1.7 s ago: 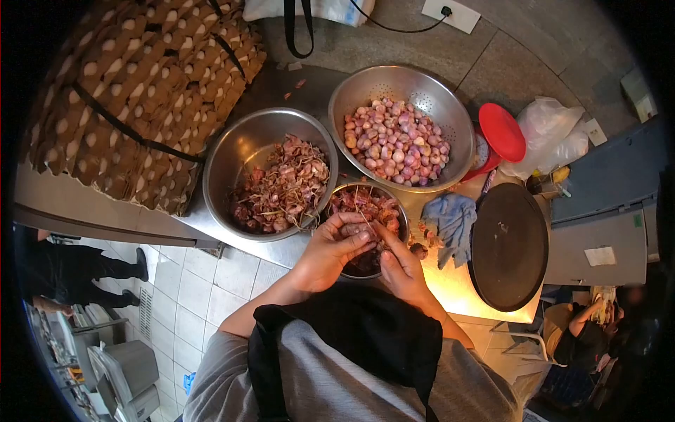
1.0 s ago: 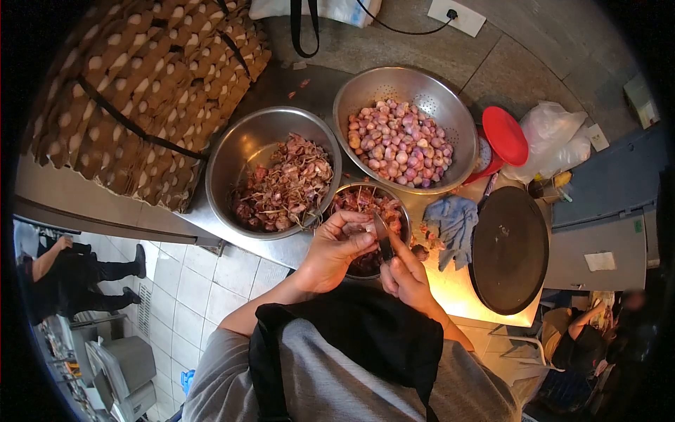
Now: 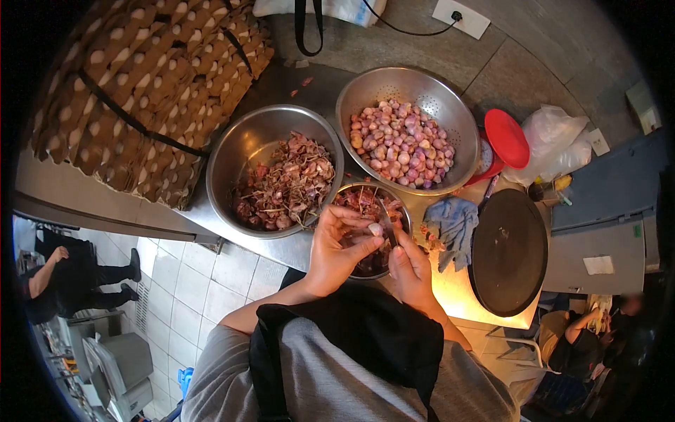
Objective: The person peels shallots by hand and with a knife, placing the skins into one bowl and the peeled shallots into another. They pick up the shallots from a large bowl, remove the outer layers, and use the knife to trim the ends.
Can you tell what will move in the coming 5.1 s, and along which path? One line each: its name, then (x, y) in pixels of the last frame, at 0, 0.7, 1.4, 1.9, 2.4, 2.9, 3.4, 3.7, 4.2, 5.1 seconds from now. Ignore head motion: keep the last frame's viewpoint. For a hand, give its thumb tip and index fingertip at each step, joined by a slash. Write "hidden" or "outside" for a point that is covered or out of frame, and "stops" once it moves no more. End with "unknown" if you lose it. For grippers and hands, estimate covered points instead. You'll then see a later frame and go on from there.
small kitchen knife: (388, 227) (383, 228) (403, 217) (380, 229) (389, 224) (386, 222) (400, 211) (384, 225) (394, 220) (391, 221)
small pale pink shallot: (376, 229) (375, 228) (372, 223) (371, 224) (371, 223) (371, 222) (371, 221) (372, 219) (375, 220) (369, 217)
left hand: (378, 241)/(358, 216) (376, 238)/(356, 218) (367, 231)/(357, 216) (370, 234)/(357, 219) (364, 228)/(369, 212) (364, 228)/(368, 212) (361, 224)/(369, 209) (367, 223)/(365, 206) (369, 225)/(370, 212) (362, 220)/(365, 209)
right hand: (397, 251)/(387, 229) (392, 253)/(390, 226) (404, 239)/(403, 216) (387, 250)/(385, 228) (393, 244)/(392, 221) (392, 244)/(390, 217) (403, 233)/(402, 209) (392, 245)/(387, 218) (407, 236)/(388, 224) (400, 242)/(392, 218)

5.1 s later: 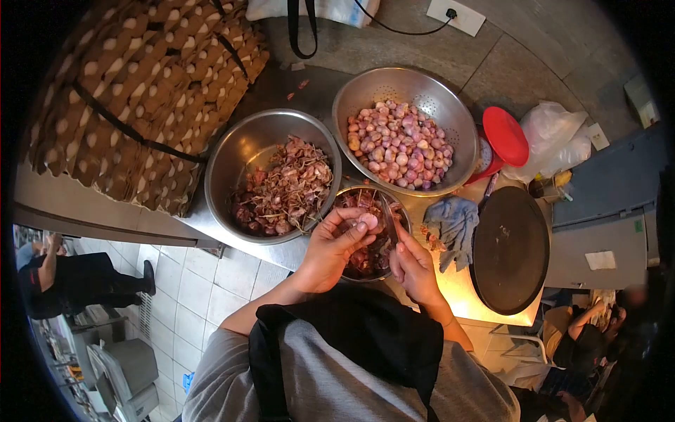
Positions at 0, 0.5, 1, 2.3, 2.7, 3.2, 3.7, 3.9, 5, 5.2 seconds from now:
small kitchen knife: (390, 225) (426, 242) (490, 248) (454, 240) (474, 239) (444, 240) (409, 240) (399, 240) (394, 231) (406, 229)
pink-purple shallot: hidden hidden hidden (441, 247) (446, 245) (432, 236) (396, 236) (385, 235) (381, 241) (380, 239)
left hand: (360, 225)/(363, 213) (413, 163)/(411, 144) (421, 264)/(427, 252) (445, 260)/(442, 245) (443, 252)/(448, 234) (430, 235)/(433, 220) (395, 237)/(395, 225) (382, 236)/(376, 225) (377, 242)/(377, 221) (375, 241)/(378, 225)
right hand: (399, 245)/(391, 221) (431, 258)/(425, 234) (487, 264)/(482, 247) (457, 257)/(453, 239) (480, 250)/(466, 244) (449, 247)/(441, 245) (416, 259)/(412, 229) (407, 261)/(399, 237) (406, 254)/(396, 229) (412, 247)/(404, 222)

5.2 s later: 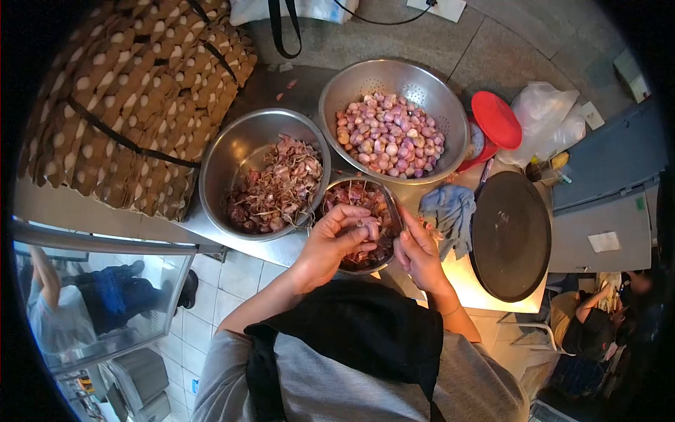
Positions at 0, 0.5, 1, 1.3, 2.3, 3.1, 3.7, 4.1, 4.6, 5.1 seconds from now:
small kitchen knife: (395, 216) (376, 226) (385, 226) (384, 223) (392, 219) (399, 214) (377, 227) (385, 215) (421, 217) (481, 243)
pink-purple shallot: (369, 228) (368, 226) (368, 227) (367, 224) (372, 217) (348, 194) (367, 212) (374, 228) hidden hidden
left hand: (364, 229)/(367, 214) (364, 227)/(365, 217) (365, 229)/(364, 216) (363, 225)/(361, 212) (366, 223)/(369, 208) (337, 195)/(340, 183) (356, 215)/(359, 204) (364, 229)/(365, 219) (405, 148)/(402, 130) (412, 265)/(412, 255)
right hand: (403, 234)/(393, 210) (388, 247)/(384, 222) (398, 247)/(387, 223) (396, 241)/(384, 222) (404, 237)/(390, 216) (406, 232)/(400, 208) (390, 250)/(392, 218) (394, 236)/(389, 208) (433, 235)/(414, 221) (489, 258)/(468, 238)

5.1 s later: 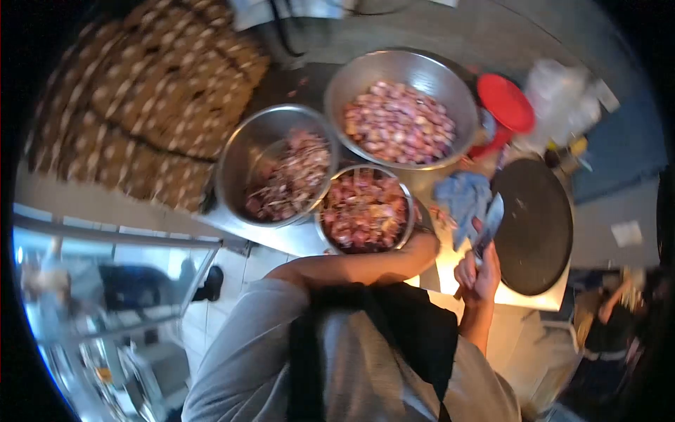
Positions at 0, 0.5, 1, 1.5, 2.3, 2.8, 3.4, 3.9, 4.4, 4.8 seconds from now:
small kitchen knife: (488, 227) (429, 231) (367, 220) (369, 216) (402, 220) (387, 204) (373, 212) (377, 193) (372, 204) (384, 194)
dark-skinned purple shallot: hidden (384, 205) (355, 224) (352, 227) (357, 204) (352, 210) (337, 191) (361, 210) (359, 203) (361, 216)
left hand: (425, 254)/(425, 244) (382, 212)/(385, 194) (361, 236)/(348, 223) (354, 240)/(348, 225) (361, 212)/(354, 200) (354, 213)/(356, 201) (335, 195)/(332, 191) (356, 215)/(357, 206) (353, 205)/(355, 197) (354, 218)/(359, 208)
right hand: (496, 243)/(475, 222) (440, 242)/(425, 218) (374, 241)/(369, 212) (375, 232)/(363, 222) (405, 238)/(410, 210) (401, 221)/(379, 216) (377, 233)/(376, 202) (383, 215)/(382, 185) (377, 228)/(375, 199) (390, 210)/(389, 194)

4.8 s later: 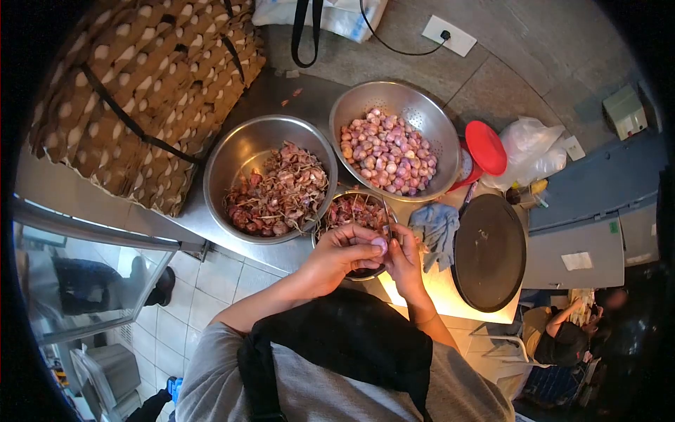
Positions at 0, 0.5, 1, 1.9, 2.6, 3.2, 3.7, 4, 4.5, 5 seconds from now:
small kitchen knife: (388, 224) (380, 232) (386, 225) (376, 235) (406, 218) (457, 260) (464, 280) (458, 258) (420, 228) (418, 229)
dark-skinned purple shallot: (379, 245) (369, 224) (371, 227) (365, 227) (374, 223) hidden hidden hidden hidden hidden
left hand: (373, 246)/(376, 237) (363, 225)/(366, 219) (365, 227)/(367, 222) (363, 229)/(369, 215) (370, 226)/(373, 210) (440, 240)/(445, 235) (423, 268)/(429, 263) (424, 257)/(430, 222) (332, 218)/(346, 208) (268, 188)/(268, 169)
right hand: (394, 239)/(390, 224) (386, 251)/(381, 225) (393, 244)/(386, 221) (385, 256)/(381, 230) (409, 236)/(403, 217) (454, 277)/(453, 261) (462, 294)/(462, 279) (454, 279)/(454, 262) (420, 248)/(417, 230) (421, 249)/(416, 233)

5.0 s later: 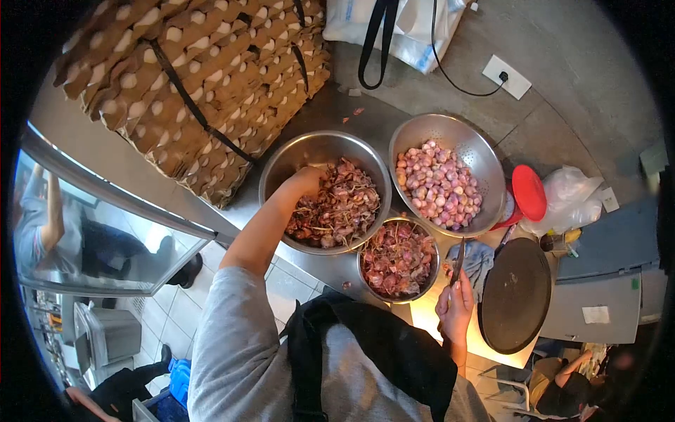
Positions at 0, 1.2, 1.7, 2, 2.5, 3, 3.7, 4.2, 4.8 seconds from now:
small kitchen knife: (458, 264) (420, 262) (423, 258) (424, 263) (420, 263) (420, 271) (421, 251) (428, 250) (435, 252)
left hand: (319, 200)/(323, 181) (411, 266)/(409, 252) (403, 278)/(405, 261) (399, 270)/(409, 253) (405, 251)/(410, 233) (409, 254)/(415, 237) (410, 265)/(414, 253) (408, 259)/(413, 247) (416, 255)/(420, 238)
right hand: (457, 283)/(455, 267) (421, 283)/(429, 251) (430, 273)/(418, 262) (433, 276)/(416, 264) (417, 288)/(427, 260) (425, 291)/(433, 261) (426, 272)/(426, 261) (434, 269)/(430, 261) (440, 270)/(434, 249)

